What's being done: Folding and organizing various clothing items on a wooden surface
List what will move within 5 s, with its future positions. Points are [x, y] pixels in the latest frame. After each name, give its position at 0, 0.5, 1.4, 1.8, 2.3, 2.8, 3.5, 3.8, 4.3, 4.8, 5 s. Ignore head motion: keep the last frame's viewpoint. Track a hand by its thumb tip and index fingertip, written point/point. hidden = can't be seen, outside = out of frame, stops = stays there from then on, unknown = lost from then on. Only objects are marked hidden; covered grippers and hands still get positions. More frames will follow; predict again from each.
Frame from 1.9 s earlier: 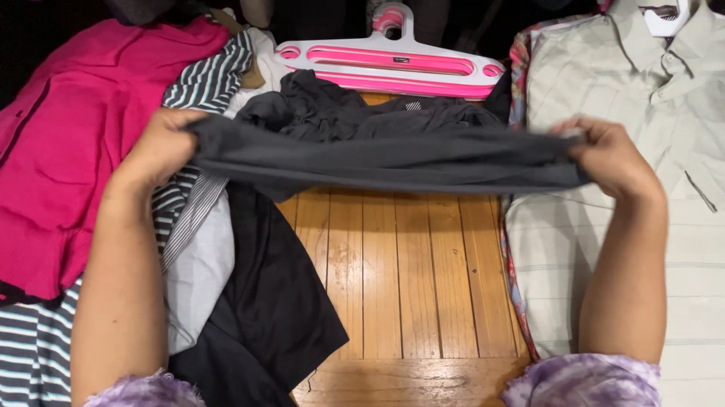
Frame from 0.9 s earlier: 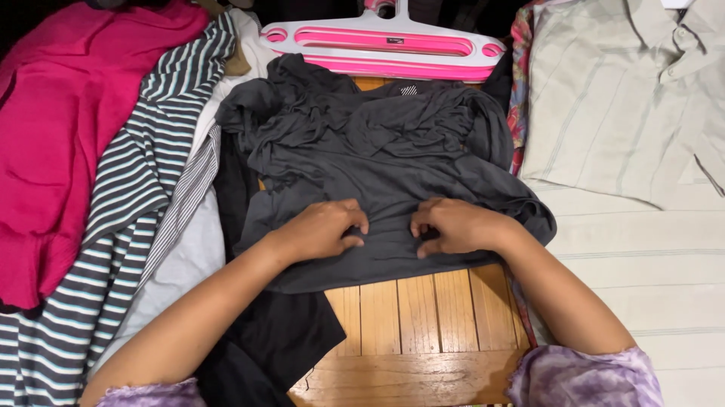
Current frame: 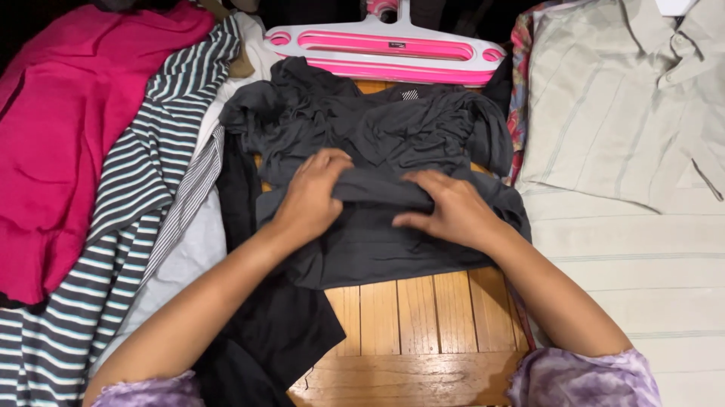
dark gray long-sleeved top: [383, 183] [379, 185] [371, 174] [368, 172] [369, 181] [369, 186] [372, 189] [372, 192] [379, 175] [378, 194] [383, 196]
left hand: [329, 198]/[352, 168] [324, 212]/[333, 196] [381, 257]/[385, 179] [369, 212]/[395, 188] [381, 259]/[359, 245] [344, 224]/[358, 200] [341, 214]/[357, 194] [358, 196]/[383, 165] [284, 121]/[299, 103] [315, 244]/[297, 218] [374, 228]/[354, 174]
right hand: [399, 220]/[401, 182] [436, 207]/[408, 193] [414, 229]/[394, 214] [405, 230]/[385, 176] [398, 193]/[388, 179] [462, 135]/[464, 121] [507, 126]/[532, 95] [376, 234]/[395, 146] [471, 162]/[460, 132] [456, 199]/[449, 171] [448, 196]/[442, 171]

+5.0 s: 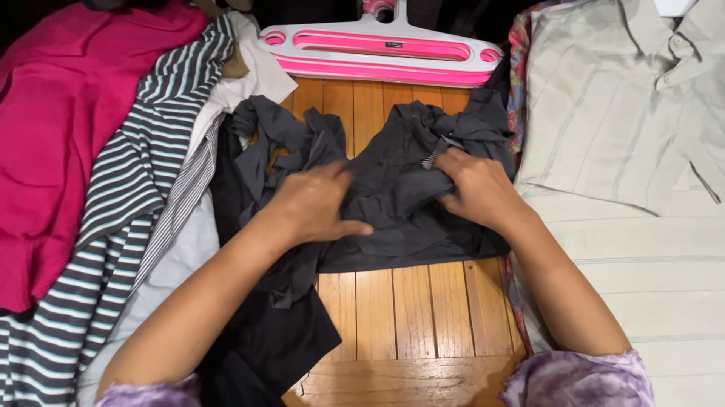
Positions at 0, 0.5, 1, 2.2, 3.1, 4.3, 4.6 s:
dark gray long-sleeved top: [379, 198] [394, 203] [377, 191] [390, 178] [376, 182] [386, 170] [384, 167]
white plastic hanger: [383, 37] [383, 37] [383, 37] [383, 37] [382, 38] [369, 216] [376, 223]
left hand: [371, 231]/[351, 176] [421, 224]/[441, 196] [280, 152]/[261, 140] [302, 148]/[313, 129] [296, 139]/[304, 119] [307, 131]/[319, 112] [328, 134]/[337, 118]
right hand: [446, 198]/[440, 173] [425, 235]/[413, 183] [481, 180]/[485, 167] [477, 170]/[475, 135] [412, 75]/[419, 62] [427, 185]/[416, 167] [426, 198]/[409, 179]

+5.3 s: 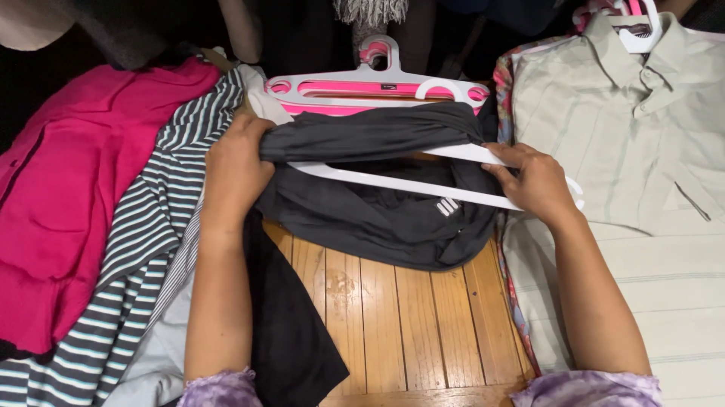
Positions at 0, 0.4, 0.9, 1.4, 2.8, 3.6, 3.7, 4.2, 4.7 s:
dark gray long-sleeved top: [379, 187] [383, 180] [381, 199] [382, 187] [373, 219] [365, 195] stops
white plastic hanger: [431, 158] [436, 154] [422, 159] [436, 145] [389, 191] [327, 180] [328, 179] [345, 173] [340, 173]
left hand: [257, 160]/[275, 129] [288, 191]/[305, 174] [301, 153]/[272, 157] [340, 245]/[339, 247] [365, 171]/[355, 188] [282, 133]/[267, 169] [280, 132]/[268, 160] [331, 154]/[313, 165] [317, 143]/[296, 151]
right hand: [486, 166]/[483, 147] [483, 166]/[484, 146] [476, 168]/[477, 148] [482, 162]/[487, 145] [441, 195]/[443, 157] [560, 151]/[539, 145] [516, 210]/[496, 205] [433, 188]/[433, 179] [431, 223]/[430, 221]

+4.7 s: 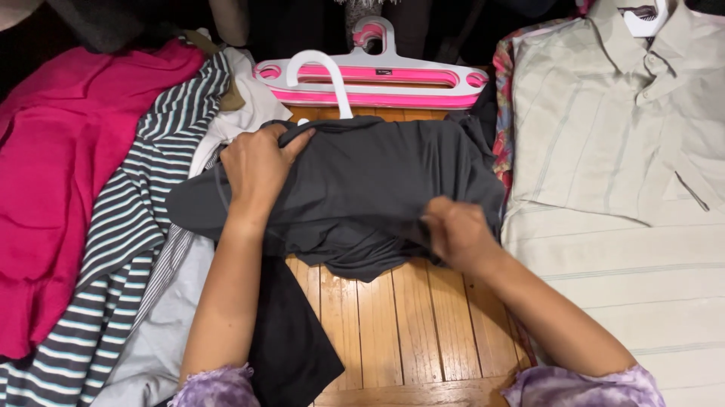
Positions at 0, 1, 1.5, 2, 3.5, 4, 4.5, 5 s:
dark gray long-sleeved top: [357, 192] [361, 179] [368, 185] [368, 187] [386, 198] [381, 191] [371, 195] [373, 206]
white plastic hanger: [334, 164] [330, 142] [335, 151] [340, 144] [390, 129] [393, 117] [373, 122] [360, 150]
left hand: [309, 133]/[287, 141] [297, 120]/[274, 134] [303, 131]/[274, 135] [313, 129]/[290, 128] [344, 181]/[357, 171] [262, 103]/[231, 82] [221, 100]/[201, 75] [272, 115]/[275, 114]
right hand: [428, 217]/[427, 215] [436, 221]/[436, 217] [488, 140]/[483, 159] [451, 168]/[457, 168] [479, 153]/[481, 137] [493, 144]/[494, 127] [488, 145]/[490, 130] [482, 155]/[481, 140]

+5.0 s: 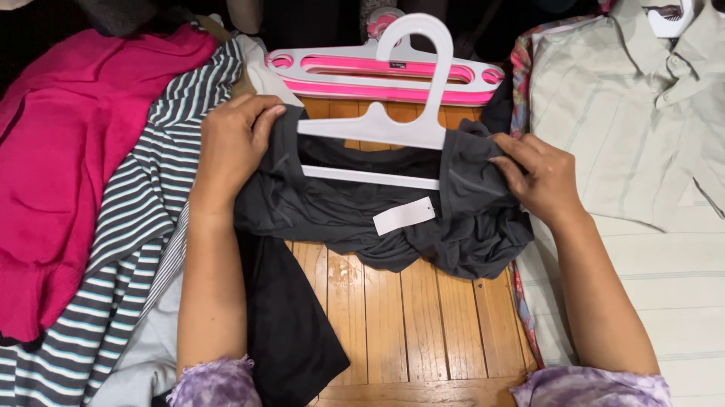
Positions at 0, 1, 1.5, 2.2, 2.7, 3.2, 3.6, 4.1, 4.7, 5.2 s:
dark gray long-sleeved top: [383, 203] [387, 173] [382, 181] [390, 186] [391, 185] [402, 177] [390, 195] [389, 192] [387, 188] [394, 169]
white plastic hanger: [372, 147] [327, 76] [341, 96] [393, 94] [387, 111] stops
left hand: [285, 108]/[287, 107] [272, 93]/[243, 98] [289, 106]/[263, 108] [340, 113]/[333, 76] [389, 253]/[380, 235] [351, 182]/[359, 169] [263, 207]/[266, 186] [312, 200]/[314, 194] [245, 170]/[252, 155] [150, 190]/[167, 170]
right hand: [495, 156]/[495, 141] [517, 157]/[524, 167] [518, 157]/[528, 130] [479, 96]/[485, 82] [467, 133]/[469, 120] [468, 193]/[471, 190] [478, 186]/[482, 169] [439, 212]/[435, 207] [478, 218]/[469, 181] [658, 144]/[659, 122]

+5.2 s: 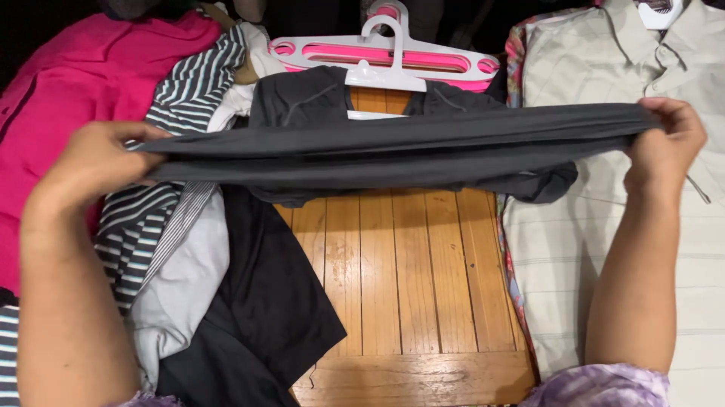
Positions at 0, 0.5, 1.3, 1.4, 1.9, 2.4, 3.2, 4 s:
dark gray long-sleeved top: [391, 145] [392, 165] [371, 140] [375, 132] [391, 156] [384, 159] [389, 167] [382, 148]
left hand: [156, 160]/[172, 143] [197, 163]/[235, 137] [105, 82]/[121, 92] [114, 80]/[129, 91] [245, 155]/[244, 156] [256, 175]/[256, 170] [305, 203]/[295, 194] [214, 126]/[219, 115]
right hand: [646, 124]/[646, 102] [602, 130]/[597, 115] [614, 143]/[597, 112] [607, 122]/[612, 104] [580, 139]/[569, 122] [528, 168]/[524, 166] [536, 128]/[538, 138] [537, 141]/[541, 132]

